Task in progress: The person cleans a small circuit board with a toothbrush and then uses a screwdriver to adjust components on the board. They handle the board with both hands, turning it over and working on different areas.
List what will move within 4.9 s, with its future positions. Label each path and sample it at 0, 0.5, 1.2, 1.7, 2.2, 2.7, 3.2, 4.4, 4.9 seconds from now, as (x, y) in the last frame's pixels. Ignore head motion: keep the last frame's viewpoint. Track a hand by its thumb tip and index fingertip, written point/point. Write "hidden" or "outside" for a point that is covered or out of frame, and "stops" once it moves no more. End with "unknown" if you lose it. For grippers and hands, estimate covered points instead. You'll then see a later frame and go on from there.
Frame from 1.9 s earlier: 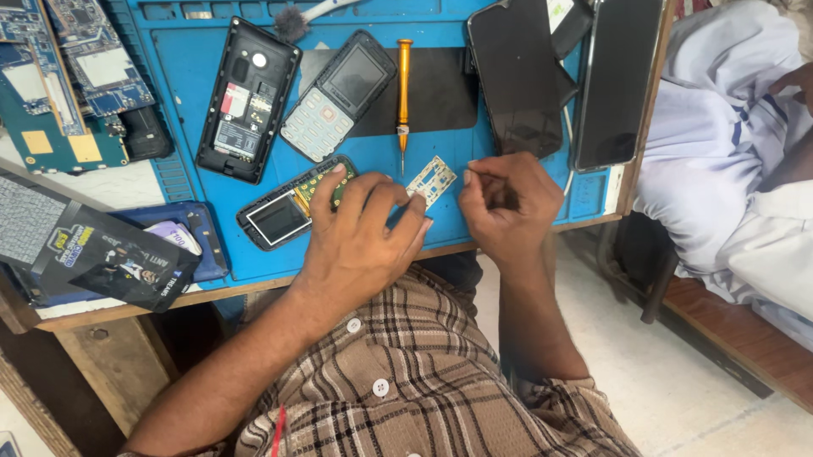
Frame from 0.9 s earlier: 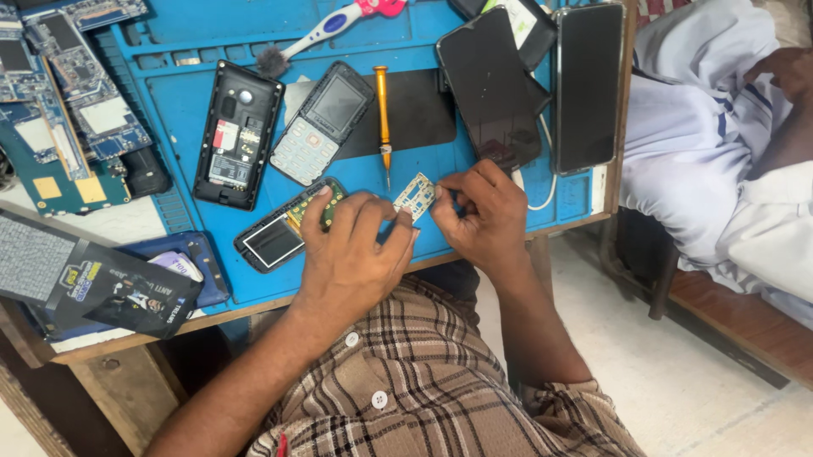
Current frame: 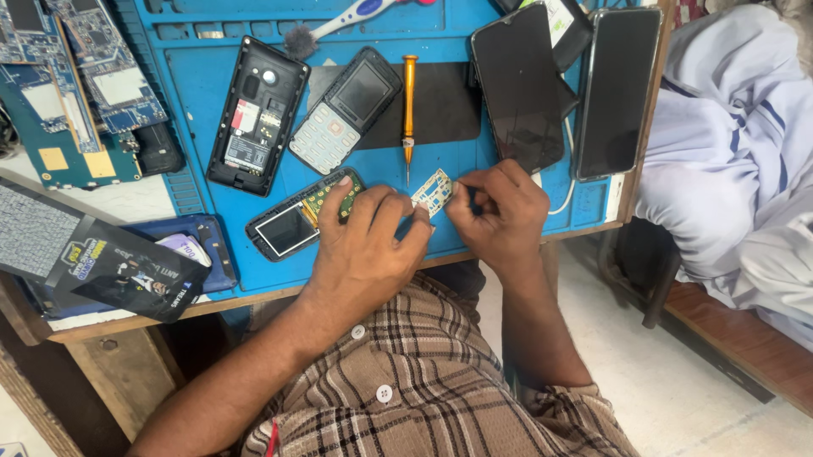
small thin metal blade: hidden hidden (455, 180) (455, 180) (454, 181) (453, 182) (451, 184) (429, 196) hidden
left hand: (424, 226)/(419, 215) (421, 224)/(420, 214) (426, 228)/(421, 213) (429, 238)/(423, 210) (428, 239)/(423, 209) (421, 237)/(417, 210) (405, 246)/(404, 215) (415, 248)/(409, 215) (401, 240)/(403, 213)
right hand: (454, 183)/(462, 182) (457, 182)/(465, 183) (459, 182)/(465, 178) (458, 185)/(460, 177) (451, 182)/(456, 179) (453, 185)/(458, 182) (454, 182)/(460, 180) (432, 197)/(439, 189) (430, 203)/(431, 194)

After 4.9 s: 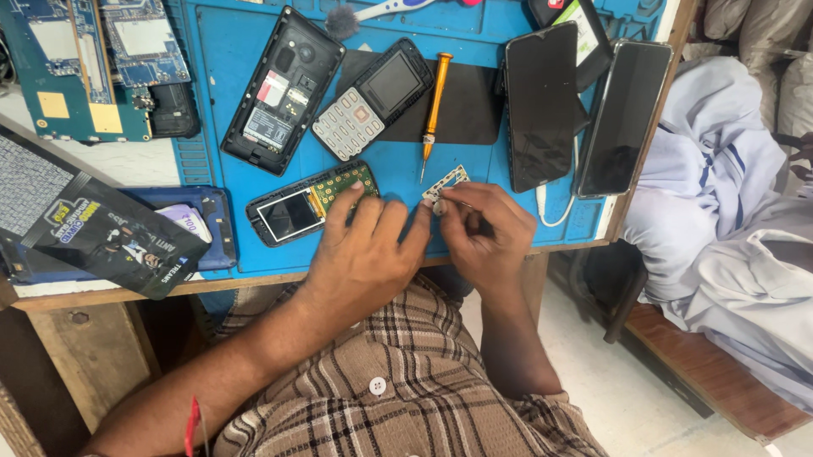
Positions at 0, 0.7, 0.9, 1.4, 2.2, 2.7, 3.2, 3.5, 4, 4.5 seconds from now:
small thin metal blade: hidden hidden hidden hidden hidden (455, 183) (464, 178) (464, 175) (459, 209) (451, 211)
left hand: (415, 233)/(420, 207) (414, 229)/(422, 207) (416, 228)/(421, 209) (417, 230)/(421, 209) (421, 231)/(423, 209) (427, 232)/(424, 207) (429, 236)/(426, 208) (428, 236)/(425, 205) (431, 223)/(425, 204) (440, 212)/(427, 210)
right hand: (445, 200)/(449, 191) (448, 196)/(453, 189) (444, 198)/(449, 191) (447, 196)/(454, 191) (451, 193)/(457, 188) (456, 186)/(465, 182) (463, 181)/(471, 177) (466, 181)/(473, 177) (463, 213)/(470, 206) (453, 217)/(462, 210)

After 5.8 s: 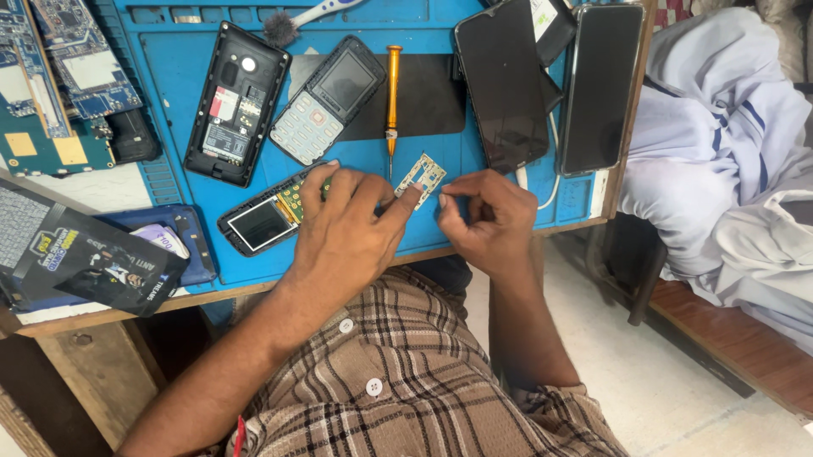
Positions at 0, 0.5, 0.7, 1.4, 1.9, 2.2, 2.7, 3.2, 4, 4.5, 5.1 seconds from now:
small thin metal blade: (440, 192) (441, 184) (450, 174) (449, 175) (453, 173) (452, 173) (452, 175) hidden hidden (452, 186) (443, 184)
right hand: (443, 198)/(452, 192) (444, 191)/(453, 184) (455, 176)/(464, 169) (453, 180)/(462, 173) (458, 177)/(465, 172) (458, 178)/(466, 172) (456, 180)/(465, 173) (450, 186)/(457, 179) (443, 196)/(451, 187) (456, 188)/(465, 181) (444, 186)/(456, 180)

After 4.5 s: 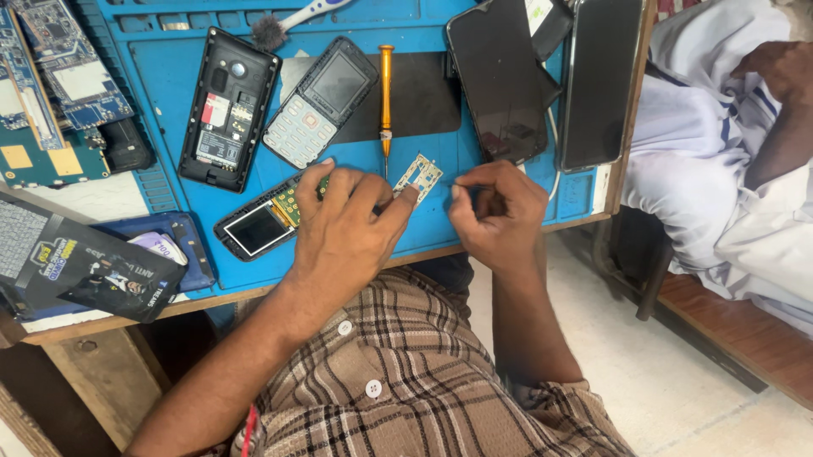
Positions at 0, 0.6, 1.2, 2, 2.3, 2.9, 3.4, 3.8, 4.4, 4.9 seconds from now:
small thin metal blade: (451, 185) (441, 184) (440, 181) (441, 181) (444, 176) (428, 182) (434, 177) stops
right hand: (455, 187)/(464, 180) (443, 185)/(454, 179) (444, 183)/(453, 179) (446, 184)/(458, 179) (448, 179)/(456, 170) (432, 182)/(436, 177) (437, 175)/(445, 176) stops

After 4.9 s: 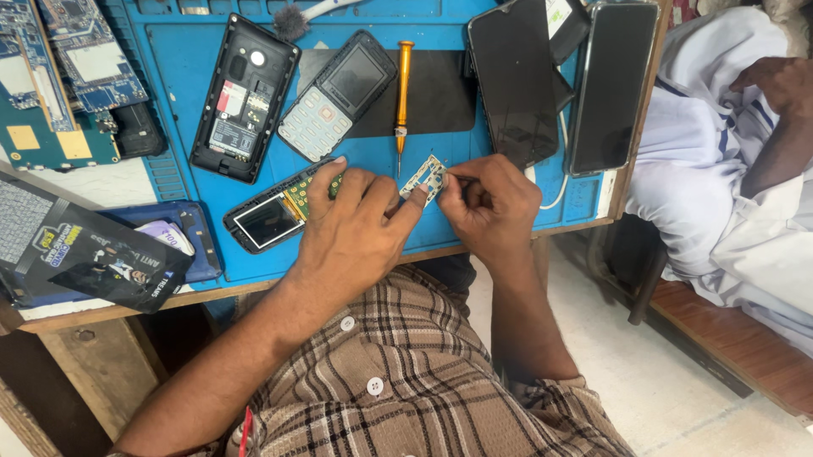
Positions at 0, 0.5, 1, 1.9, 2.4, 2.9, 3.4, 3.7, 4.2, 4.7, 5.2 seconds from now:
small white perforated circuit board: (423, 182) (423, 184) (423, 182) (424, 186) (432, 191) stops
small thin metal blade: (447, 172) (448, 171) (447, 170) (445, 167) (442, 164) (460, 168) (496, 161) (486, 154) (469, 143) (486, 178) (484, 190)
left hand: (406, 208)/(419, 193) (405, 212)/(420, 195) (406, 209)/(420, 193) (408, 210)/(420, 191) (397, 215)/(422, 196) (392, 239)/(397, 226) outside (466, 444)/(494, 439) (427, 278)/(435, 262) (445, 206)/(443, 178) (436, 216)/(439, 173)
right hand: (445, 174)/(454, 173) (451, 169)/(459, 167) (453, 167)/(460, 167) (449, 166)/(456, 162) (444, 163)/(453, 162) (464, 166)/(468, 163) (507, 161)/(507, 155) (499, 170)/(501, 158) (476, 157)/(479, 144) (503, 178)/(494, 176) (485, 195)/(489, 187)

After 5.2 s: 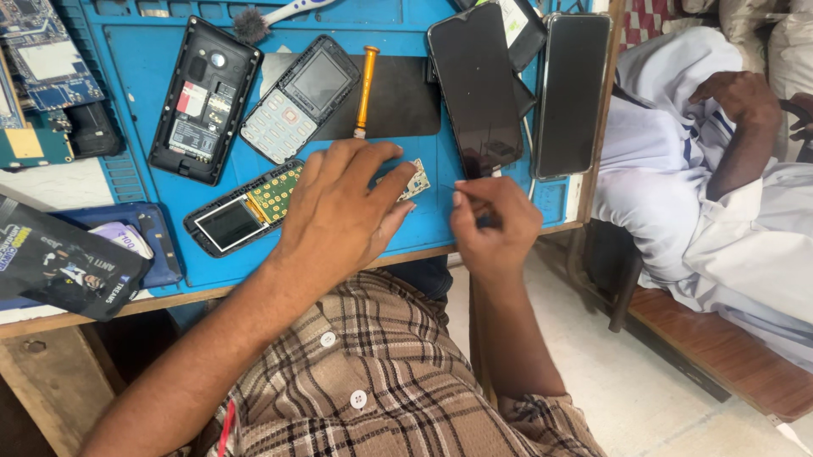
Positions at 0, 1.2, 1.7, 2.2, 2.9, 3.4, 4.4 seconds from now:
small white perforated circuit board: (405, 183) (392, 170) (386, 169) (384, 167) (383, 170) (386, 168) (396, 165)
small thin metal blade: (457, 187) (432, 185) (428, 191) (426, 186) (416, 182) (413, 184) (432, 184)
left hand: (410, 212)/(411, 168) (396, 202)/(406, 175) (375, 207)/(394, 185) (383, 204)/(392, 184) (382, 206)/(393, 183) (385, 210)/(395, 177) (384, 216)/(400, 180)
right hand: (458, 192)/(462, 184) (439, 194)/(440, 184) (427, 200)/(429, 187) (432, 199)/(437, 185) (419, 196)/(428, 182) (413, 197)/(422, 185) (436, 179)/(438, 165)

